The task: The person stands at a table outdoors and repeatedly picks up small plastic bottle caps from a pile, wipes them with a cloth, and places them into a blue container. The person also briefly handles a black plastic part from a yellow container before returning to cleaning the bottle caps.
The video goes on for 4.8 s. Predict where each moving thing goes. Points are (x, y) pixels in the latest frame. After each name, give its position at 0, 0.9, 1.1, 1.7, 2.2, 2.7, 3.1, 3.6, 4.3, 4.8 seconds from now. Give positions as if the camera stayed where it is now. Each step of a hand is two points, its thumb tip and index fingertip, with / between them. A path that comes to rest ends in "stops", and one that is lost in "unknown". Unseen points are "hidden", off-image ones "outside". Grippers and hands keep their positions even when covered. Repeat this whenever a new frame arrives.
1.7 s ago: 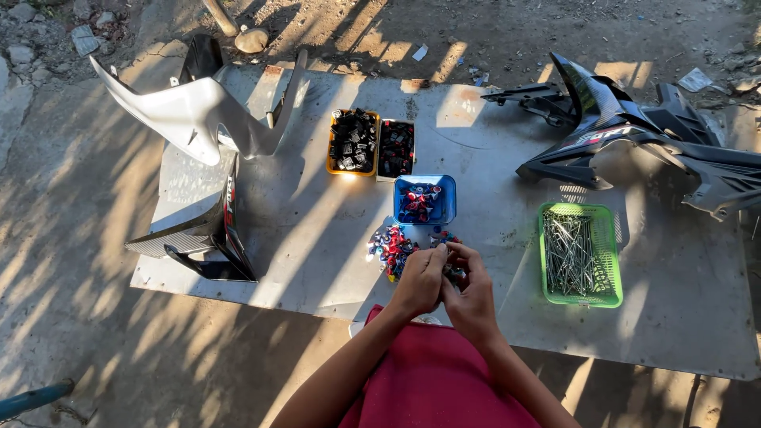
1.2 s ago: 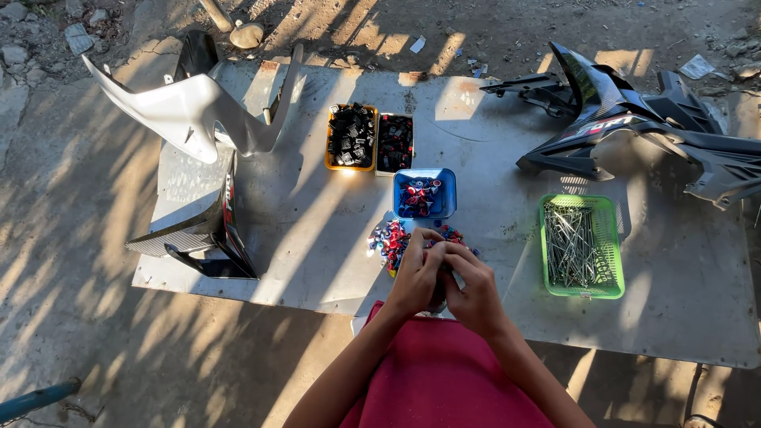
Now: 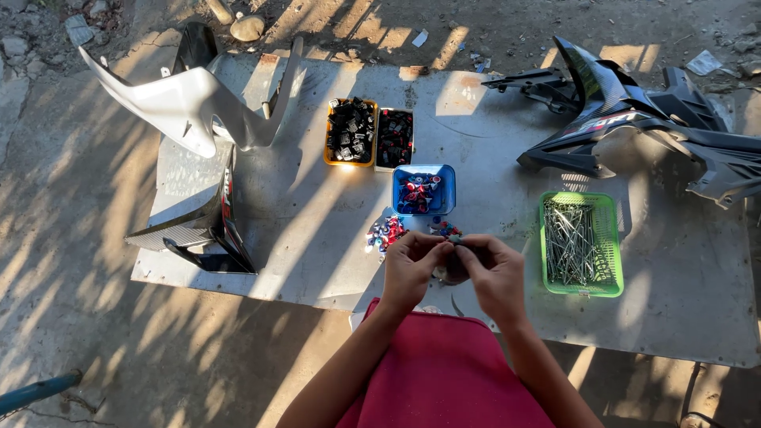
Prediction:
grey-green cloth rag: (453, 265) (429, 255) (430, 241) (429, 231) (438, 220) (441, 249) (436, 245) (434, 254) (428, 259) (443, 250)
small red cap: (452, 239) (401, 207) (397, 185) hidden hidden hidden hidden hidden hidden hidden
small silver-white cap: hidden hidden hidden hidden (426, 217) (430, 234) (423, 232) (422, 231) (420, 231) (435, 236)
left hand: (451, 247)/(448, 239) (405, 208)/(409, 213) (402, 184)/(399, 190) (422, 212)/(417, 208) (426, 228)/(427, 217) (429, 241)/(433, 233) (418, 232)/(424, 229) (433, 239)/(419, 201) (426, 236)/(425, 223) (435, 241)/(437, 230)
right hand: (456, 252)/(454, 244) (450, 236)/(448, 227) (468, 228)/(463, 219) (449, 221)/(437, 218) (435, 216)/(437, 212) (442, 236)/(444, 232) (442, 237)/(443, 232) (454, 225)/(444, 225) (435, 236)/(432, 232) (445, 237)/(442, 238)

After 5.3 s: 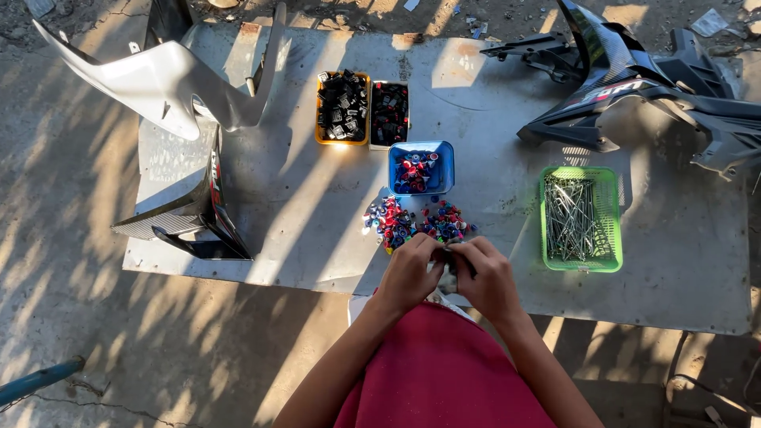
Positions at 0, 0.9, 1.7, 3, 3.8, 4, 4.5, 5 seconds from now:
grey-green cloth rag: (445, 271) (441, 225) (429, 212) (426, 289) (435, 276) (439, 274) (436, 266) (440, 250)
left hand: (441, 260)/(445, 246) (402, 190)/(401, 190) (416, 194)/(415, 192) (421, 250)/(422, 232) (425, 251)/(430, 234) (431, 249)/(430, 224) (435, 272)/(438, 220) (437, 249)/(435, 218)
right hand: (456, 251)/(448, 248) (455, 221)/(455, 213) (442, 205)/(442, 198) (439, 277)/(437, 264) (442, 263)/(441, 254) (462, 246)/(456, 236) (442, 262)/(435, 262) (442, 239)/(435, 236)

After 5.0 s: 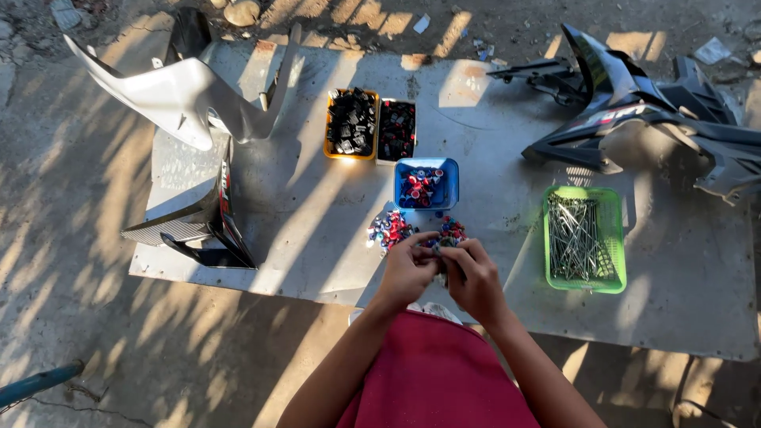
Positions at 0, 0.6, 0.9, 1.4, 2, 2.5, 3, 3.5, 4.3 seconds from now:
grey-green cloth rag: (442, 264) (417, 255) (417, 240) (419, 230) (449, 274) (462, 273) (467, 274) (469, 278) (457, 277)
small plastic cap: (436, 246) (390, 199) hidden hidden hidden hidden hidden hidden hidden
small dark blue cap: hidden hidden hidden (416, 225) (443, 262) (449, 259) (450, 252) stops
left hand: (440, 263)/(438, 234) (393, 202)/(392, 194) (404, 218)/(403, 214) (417, 226)/(414, 226) (439, 268)/(443, 263) (443, 265)/(452, 254) (442, 253)/(450, 246) (447, 263)/(454, 254) (450, 250)/(449, 249)
right hand: (445, 253)/(439, 251) (442, 238)/(441, 236) (434, 219)/(429, 219) (425, 224)/(423, 217) (460, 260)/(458, 257) (466, 264)/(464, 259) (458, 256)/(455, 252) (460, 259)/(456, 259) (453, 262)/(453, 256)

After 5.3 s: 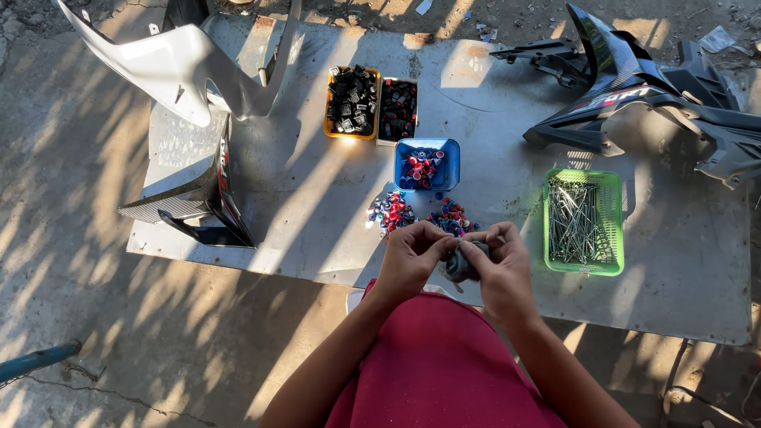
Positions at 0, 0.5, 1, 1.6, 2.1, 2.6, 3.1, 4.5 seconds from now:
grey-green cloth rag: (461, 263) (461, 264) (463, 247) (443, 220) (421, 198) (426, 211) (426, 211) (462, 251)
small dark blue cap: (457, 243) (459, 242) (446, 233) (428, 204) (399, 148) hidden hidden hidden
left hand: (454, 242)/(454, 242) (455, 244)/(459, 235) (445, 242)/(442, 218) (431, 208)/(429, 196) (403, 154)/(397, 146) (422, 203)/(415, 198) (416, 202)/(417, 196) (463, 232)/(470, 226)
right hand: (470, 242)/(486, 241) (481, 238)/(491, 239) (477, 221)/(474, 217) (458, 212)/(453, 201) (450, 183)/(442, 176) (445, 213)/(463, 208) (449, 211)/(454, 206) (465, 241)/(463, 234)

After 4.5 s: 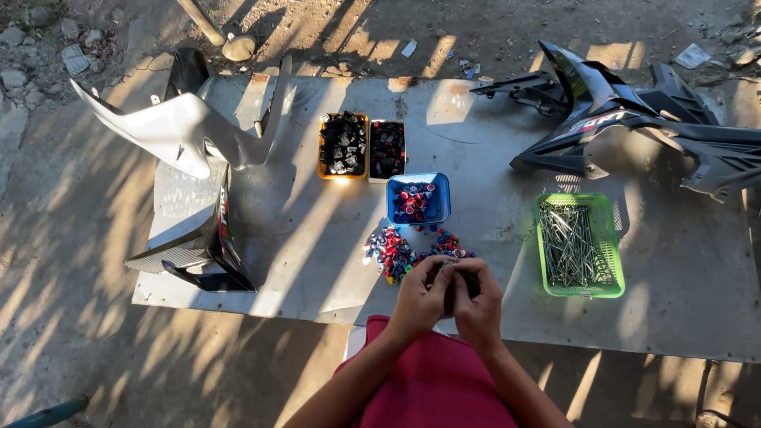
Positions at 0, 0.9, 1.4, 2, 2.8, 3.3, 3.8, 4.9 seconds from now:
grey-green cloth rag: (452, 289) (452, 277) (443, 269) (400, 241) (401, 223) (393, 201) (396, 207) (413, 295)
blue square plastic container: (419, 199) (419, 199) (419, 199) (419, 199) (407, 196) (400, 175) stops
small red cap: hidden (438, 271) (423, 253) (389, 186) hidden hidden hidden hidden
small dark plastic part: hidden hidden hidden hidden hidden (397, 142) (399, 162) (394, 189)
left hand: (451, 270)/(459, 263) (439, 265)/(447, 278) (422, 249)/(425, 264) (392, 189)/(391, 200) (389, 145)/(389, 150) (398, 145)/(395, 142) (398, 166)/(399, 162) (397, 188)/(399, 195)
right hand: (455, 278)/(452, 271) (463, 259)/(455, 255) (457, 255)/(452, 256) (423, 219)/(417, 221) (417, 203)/(414, 203) (406, 170)/(406, 166) (407, 171)/(408, 164) (441, 285)/(434, 285)

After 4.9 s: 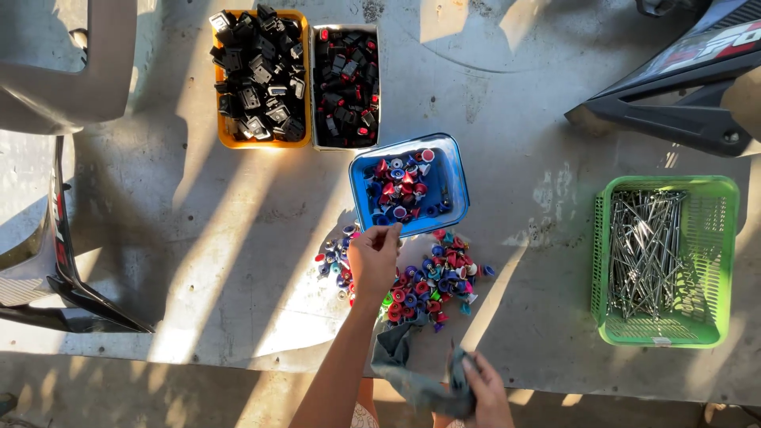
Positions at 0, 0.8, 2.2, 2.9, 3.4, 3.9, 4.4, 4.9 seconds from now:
grey-green cloth rag: (422, 376) (428, 290) (426, 283) (417, 284) (422, 294) outside outside outside
blue square plastic container: (409, 185) (409, 185) (409, 185) (403, 174) (424, 175) stops
small dark plastic part: (394, 226) (421, 276) hidden hidden hidden hidden hidden hidden
left hand: (398, 226)/(401, 234) (425, 279)/(426, 275) (382, 243)/(378, 248) (386, 256)/(381, 254) (404, 268)/(399, 247) outside outside outside
right hand: (467, 364)/(454, 354) (429, 288)/(424, 280) (461, 212)/(470, 202) (461, 202)/(459, 193) (452, 254)/(450, 233) outside outside outside

